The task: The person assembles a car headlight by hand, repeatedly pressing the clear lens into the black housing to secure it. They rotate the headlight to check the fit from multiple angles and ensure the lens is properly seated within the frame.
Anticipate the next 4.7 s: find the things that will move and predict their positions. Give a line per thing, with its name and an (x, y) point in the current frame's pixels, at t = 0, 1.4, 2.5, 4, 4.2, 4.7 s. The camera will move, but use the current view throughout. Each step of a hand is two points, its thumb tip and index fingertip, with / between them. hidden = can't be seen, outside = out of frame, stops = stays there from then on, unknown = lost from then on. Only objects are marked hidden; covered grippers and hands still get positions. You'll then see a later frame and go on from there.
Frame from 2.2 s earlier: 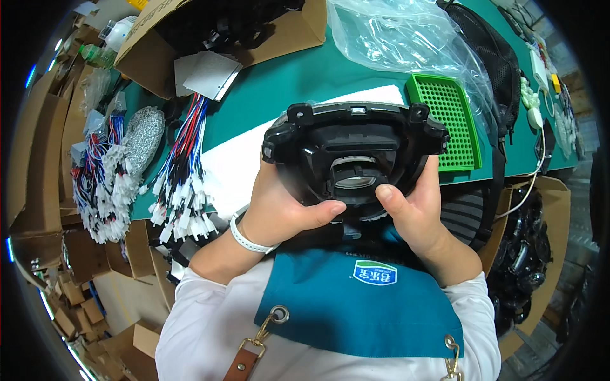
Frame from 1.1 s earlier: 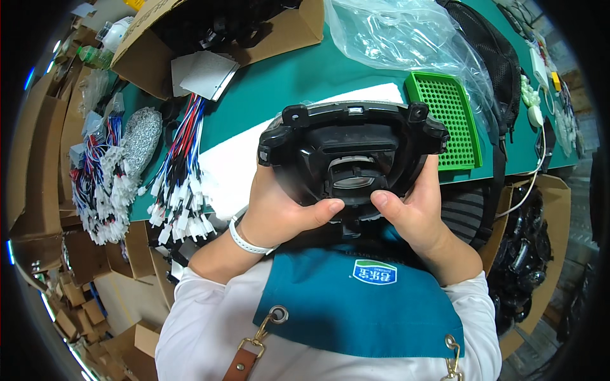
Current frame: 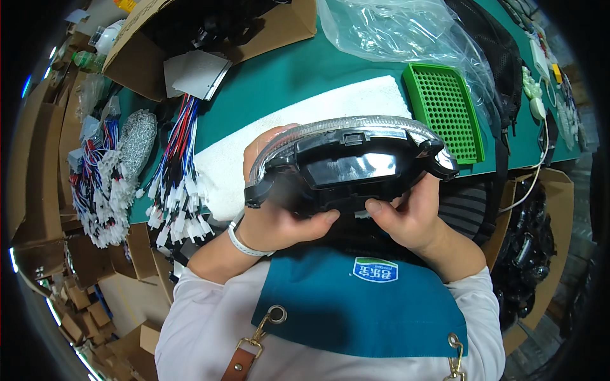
black headlight housing with clear lens: (351, 170) (352, 171) (353, 169) (353, 165) (358, 157) (351, 130)
small black lens retaining ring: (351, 205) (352, 206) (353, 203) (354, 200) (358, 191) (357, 145)
left hand: (330, 212)/(294, 143) (330, 218)/(301, 146) (329, 214)/(296, 143) (334, 213)/(288, 130) (338, 206)/(301, 127) (348, 164)/(310, 100)
right hand: (363, 206)/(388, 133) (362, 207)/(388, 133) (362, 205)/(385, 134) (366, 198)/(391, 132) (369, 193)/(397, 122) (356, 189)/(376, 146)

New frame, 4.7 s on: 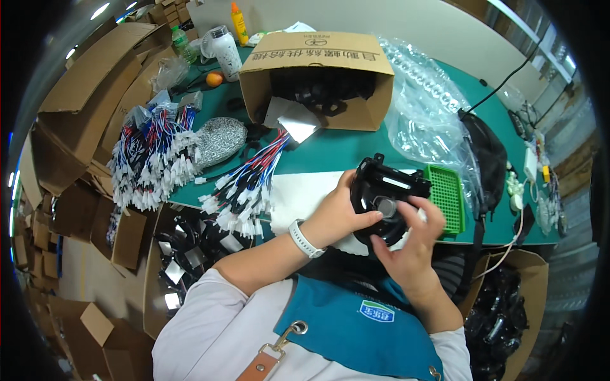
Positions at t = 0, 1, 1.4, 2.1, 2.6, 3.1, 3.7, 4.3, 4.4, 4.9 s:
black headlight housing with clear lens: (385, 198) (369, 207) (374, 207) (373, 209) (374, 213) (372, 214) stops
small black lens retaining ring: (386, 209) (379, 201) (386, 203) (380, 215) (377, 217) (376, 216) (374, 220) (367, 224) (367, 224) (373, 223)
left hand: (380, 218)/(363, 172) (360, 238)/(355, 192) (362, 249)/(362, 205) (360, 263)/(359, 223) (359, 264)/(364, 229) (359, 263)/(365, 228) (360, 262)/(364, 226) (342, 232)/(360, 233) (342, 232)/(359, 233) (350, 233)/(357, 226)
right hand: (381, 235)/(404, 205) (385, 208)/(376, 180) (391, 219)/(399, 203) (388, 232)/(392, 220) (390, 236)/(389, 222) (393, 228)/(391, 208) (402, 227)/(402, 204) (400, 231)/(387, 218) stops

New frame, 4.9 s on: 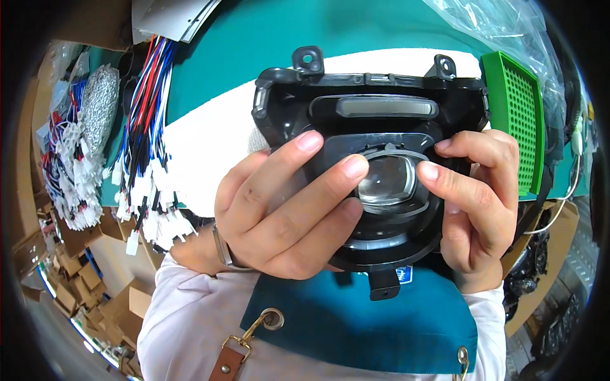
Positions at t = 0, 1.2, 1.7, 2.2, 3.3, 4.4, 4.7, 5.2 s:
black headlight housing with clear lens: (377, 164) (379, 166) (377, 165) (378, 168) (405, 210) (409, 196) (410, 192) (401, 182)
small black lens retaining ring: (391, 186) (393, 185) (388, 186) (386, 193) hidden hidden hidden (408, 226)
left hand: (342, 203)/(354, 202) (345, 204)/(365, 204) (342, 202)/(363, 207) (340, 215)/(362, 224) (352, 256)/(361, 264) (357, 259)/(365, 258) (361, 257)/(370, 255) (354, 244)/(378, 263)
right hand: (453, 195)/(424, 170) (455, 200)/(428, 159) (412, 240)/(424, 160) (414, 239)/(421, 177) (423, 255)/(448, 254) (425, 237)/(437, 237) (434, 240)/(443, 226) (433, 227)/(445, 207)

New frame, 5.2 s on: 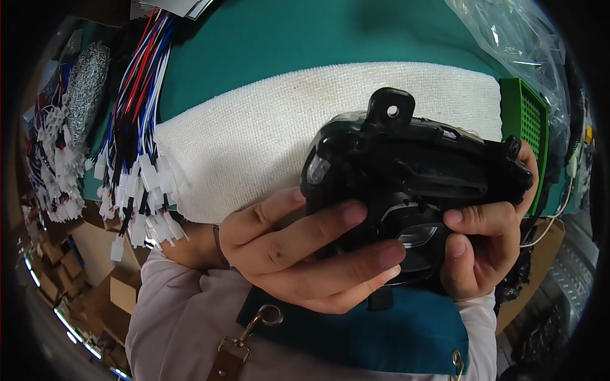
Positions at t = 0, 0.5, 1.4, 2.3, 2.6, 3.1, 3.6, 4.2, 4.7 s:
black headlight housing with clear lens: (412, 195) (419, 199) (419, 184) (417, 177) (418, 175) (421, 191) (423, 194) (420, 193) (410, 194)
small black lens retaining ring: (416, 240) (421, 244) (441, 226) (438, 211) (440, 210) (435, 232) (449, 257) (463, 255) (549, 262)
left hand: (357, 254)/(383, 277) (362, 250)/(371, 277) (345, 237)/(354, 254) (343, 226)/(361, 246) (349, 229)/(361, 246) (352, 241)/(356, 257) (361, 263)/(362, 267) (355, 254)/(357, 267) (349, 251)/(349, 255)
right hand: (442, 244)/(451, 223) (452, 240)/(458, 219) (465, 214)/(463, 198) (415, 253)/(460, 172) (419, 247)/(460, 176) (418, 262)/(462, 203) (429, 284)/(480, 219) (441, 287)/(507, 221) (502, 313)/(581, 268)

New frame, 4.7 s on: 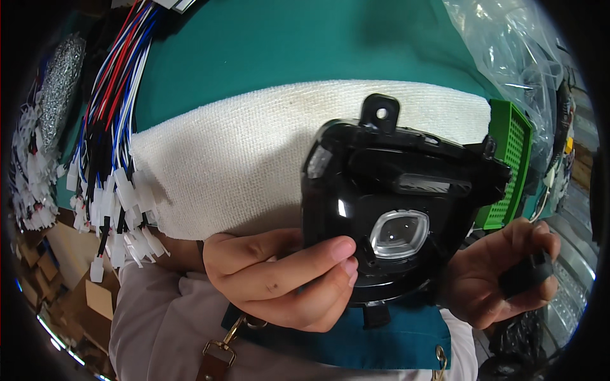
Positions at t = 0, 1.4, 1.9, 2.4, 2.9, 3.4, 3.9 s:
black headlight housing with clear lens: (398, 210) (389, 201) (390, 200) (389, 199) (398, 202) (405, 197) (402, 196)
small black lens retaining ring: (526, 273) (406, 240) (402, 233) (396, 226) (405, 227) (416, 227) (420, 221)
left hand: (337, 265)/(337, 269) (321, 242)/(330, 257) (325, 243)/(331, 258) (324, 244)/(333, 260) (328, 249)/(340, 262) (350, 247)/(368, 258) (345, 251)/(358, 257)
right hand: (483, 318)/(556, 279) (382, 266)/(437, 208) (386, 251)/(421, 201) (375, 282)/(443, 192) (398, 273)/(441, 198) (413, 273)/(450, 199) (412, 263)/(448, 190)

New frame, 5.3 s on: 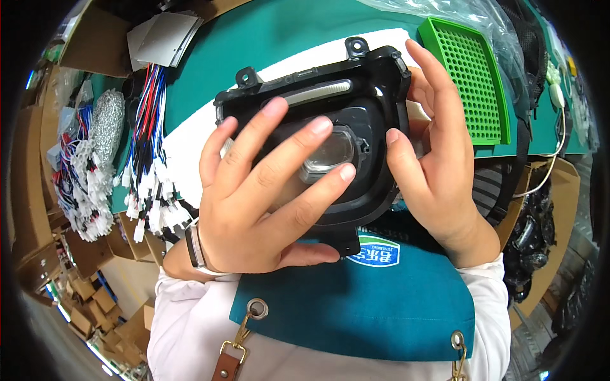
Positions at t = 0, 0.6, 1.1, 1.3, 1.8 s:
black headlight housing with clear lens: (322, 143) (323, 153) (324, 149) (327, 140) (332, 133)
small black lens retaining ring: (331, 154) (328, 178) (331, 167) (333, 154) (335, 137)
left hand: (342, 260)/(329, 167) (332, 252)/(344, 204) (323, 203)/(344, 191) (312, 193)/(330, 174) (299, 187)/(299, 146)
right hand: (406, 131)/(413, 47) (361, 192)/(425, 59) (360, 175)/(421, 54) (360, 160)/(401, 52) (358, 135)/(394, 37)

